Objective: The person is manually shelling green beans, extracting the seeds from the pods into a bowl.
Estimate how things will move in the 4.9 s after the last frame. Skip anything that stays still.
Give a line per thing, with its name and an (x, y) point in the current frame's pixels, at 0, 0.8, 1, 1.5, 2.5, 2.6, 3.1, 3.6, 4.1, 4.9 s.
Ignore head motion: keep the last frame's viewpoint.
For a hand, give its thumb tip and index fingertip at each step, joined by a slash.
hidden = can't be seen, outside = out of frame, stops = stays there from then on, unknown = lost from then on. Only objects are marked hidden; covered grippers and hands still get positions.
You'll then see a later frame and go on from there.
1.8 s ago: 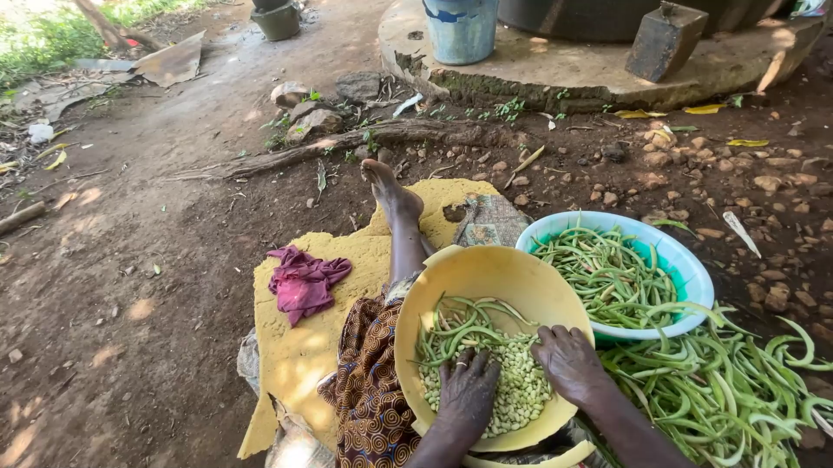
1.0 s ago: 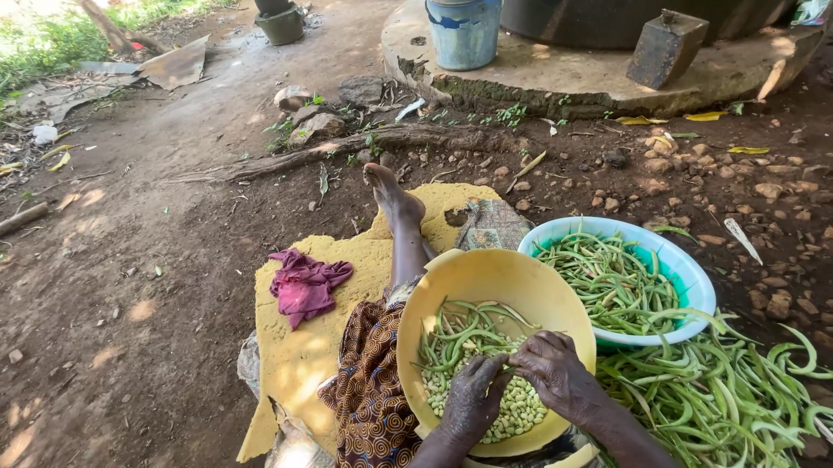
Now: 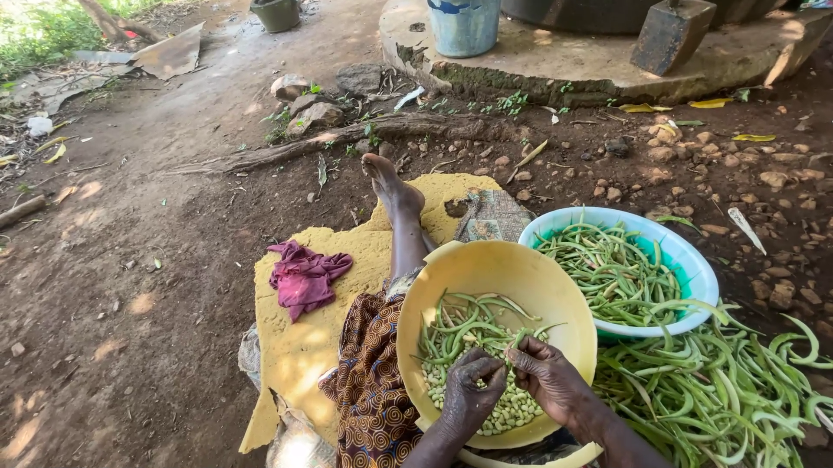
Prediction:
green bean pod: (512, 354) (504, 358) (501, 359) (504, 349) (500, 349) (498, 343) (481, 347) (484, 341) (488, 350) (483, 358)
left hand: (504, 367)/(509, 366) (492, 368)/(490, 380) (492, 374)/(489, 377) (499, 364)/(499, 367) (482, 358)/(478, 359) (480, 357)/(474, 359) (463, 349)/(457, 359) (471, 344)/(464, 358) (470, 349)/(463, 357) (468, 345)/(473, 354)
right hand: (508, 354)/(518, 356) (501, 366)/(494, 359) (502, 365)/(495, 356) (508, 354)/(500, 351) (491, 354)/(483, 353) (495, 351)/(485, 348) (515, 355)/(491, 346) (502, 347)/(494, 348) (492, 364)/(486, 364) (491, 365)/(482, 363)

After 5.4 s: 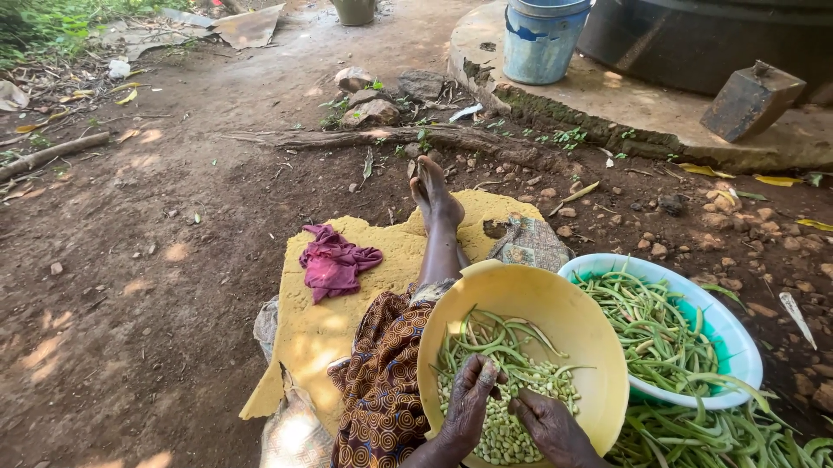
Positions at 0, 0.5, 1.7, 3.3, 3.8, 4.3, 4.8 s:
left hand: (492, 365)/(495, 375) (523, 392)/(516, 377) (483, 379)/(491, 370) (523, 407)/(515, 409) (523, 407)/(517, 408) (525, 410)/(518, 408) (518, 408)/(512, 409)

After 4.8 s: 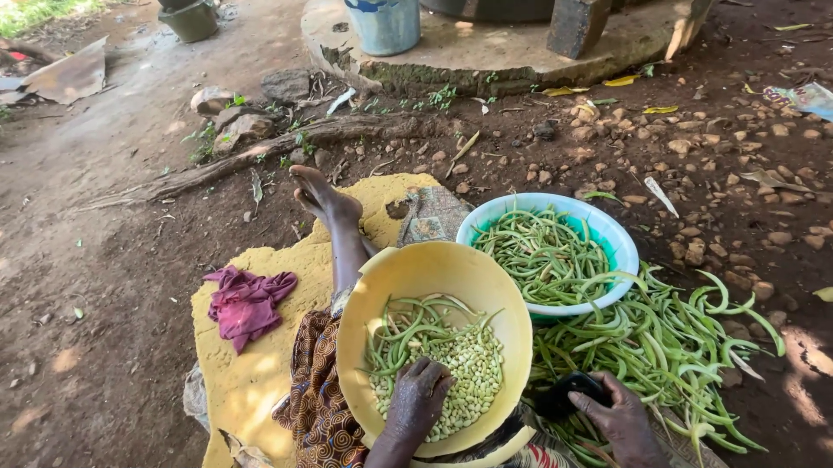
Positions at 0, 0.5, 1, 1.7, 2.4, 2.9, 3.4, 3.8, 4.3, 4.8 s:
black mobile phone: (573, 395) (545, 385) (543, 383) (543, 383) (543, 383) (606, 421) hidden hidden hidden hidden
left hand: (452, 378)/(447, 380) (456, 378)/(450, 381) (456, 379)/(452, 380) (458, 382)/(451, 386) (459, 383)/(451, 387) (431, 357)/(426, 360) (416, 371)/(429, 363) (427, 366)/(433, 350) (439, 364)/(441, 362) (439, 362)/(442, 356)
right hand: (572, 390)/(575, 383) (544, 402)/(542, 378) (544, 393)/(538, 375) (542, 394)/(537, 374) (541, 394)/(537, 373) (622, 442)/(608, 421) (574, 400)/(560, 374) (471, 346)/(446, 330) (458, 351)/(439, 322) (446, 341)/(451, 346)

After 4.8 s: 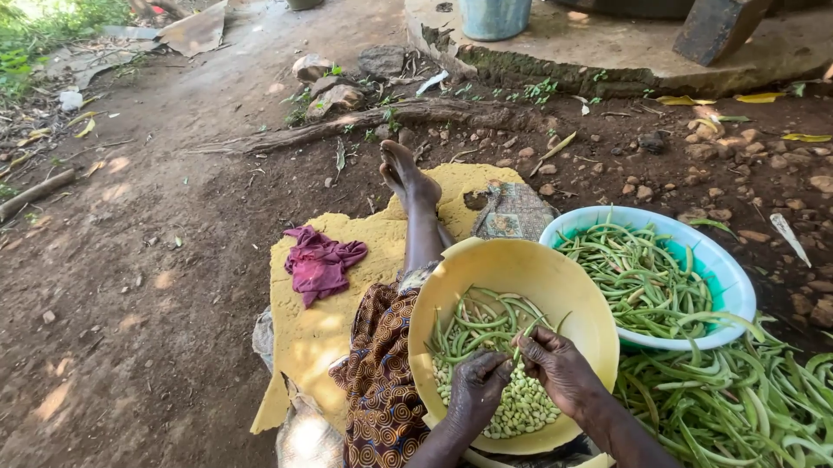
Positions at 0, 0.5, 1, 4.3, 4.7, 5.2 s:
left hand: (512, 361)/(515, 355) (503, 372)/(508, 377) (493, 365)/(489, 374) (506, 359)/(504, 348) (507, 355)/(512, 347) (512, 367)/(517, 376)
right hand: (517, 341)/(522, 347) (513, 346)/(516, 351) (503, 357)/(497, 353) (485, 437)/(472, 441) (530, 350)/(524, 346) (522, 349)/(517, 355)

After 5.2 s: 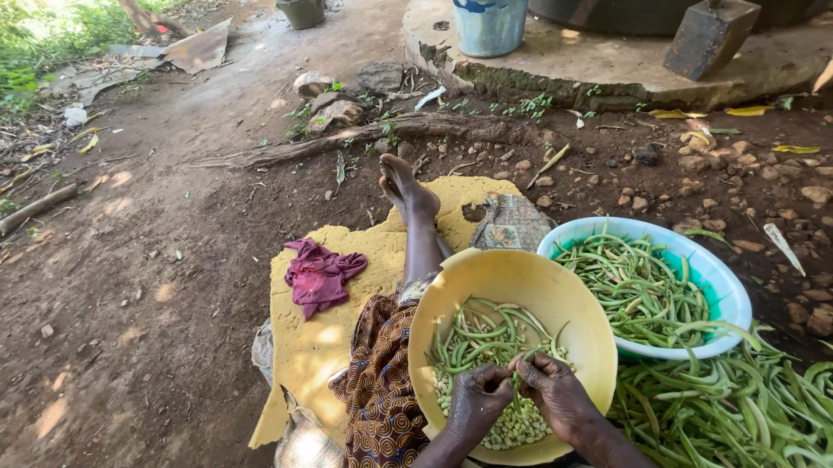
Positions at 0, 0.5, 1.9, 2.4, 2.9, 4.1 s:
left hand: (508, 381)/(513, 389) (492, 370)/(496, 379) (489, 358)/(491, 377) (491, 359)/(494, 377) (484, 357)/(490, 370) (506, 373)/(510, 381)
right hand: (518, 363)/(514, 369) (505, 375)/(502, 367) unknown

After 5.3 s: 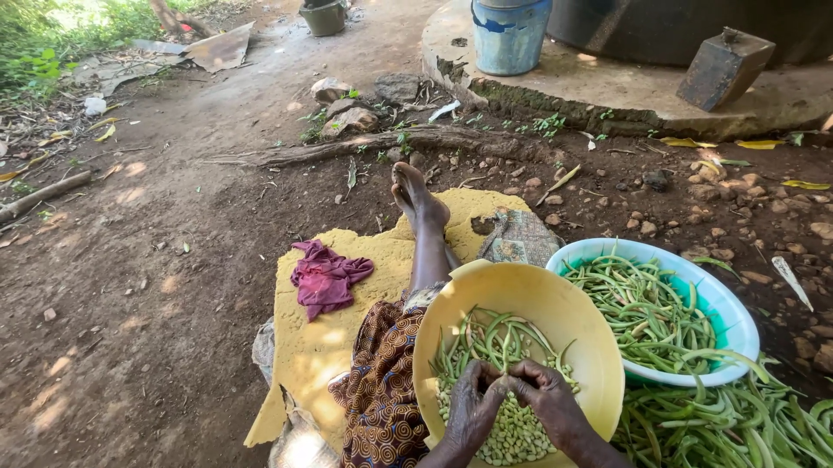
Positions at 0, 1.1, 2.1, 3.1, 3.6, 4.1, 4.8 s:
left hand: (506, 376)/(499, 382) (506, 383)/(505, 389) (510, 378)/(503, 386) (512, 387)/(509, 391) (509, 379)/(500, 388) (504, 387)/(507, 393) (512, 377)/(514, 371)
right hand: (504, 378)/(500, 384) (511, 370)/(512, 373) (514, 373)/(512, 377) (513, 370)/(521, 376) (512, 370)/(515, 374) (514, 370)/(506, 378) (518, 371)/(515, 379)

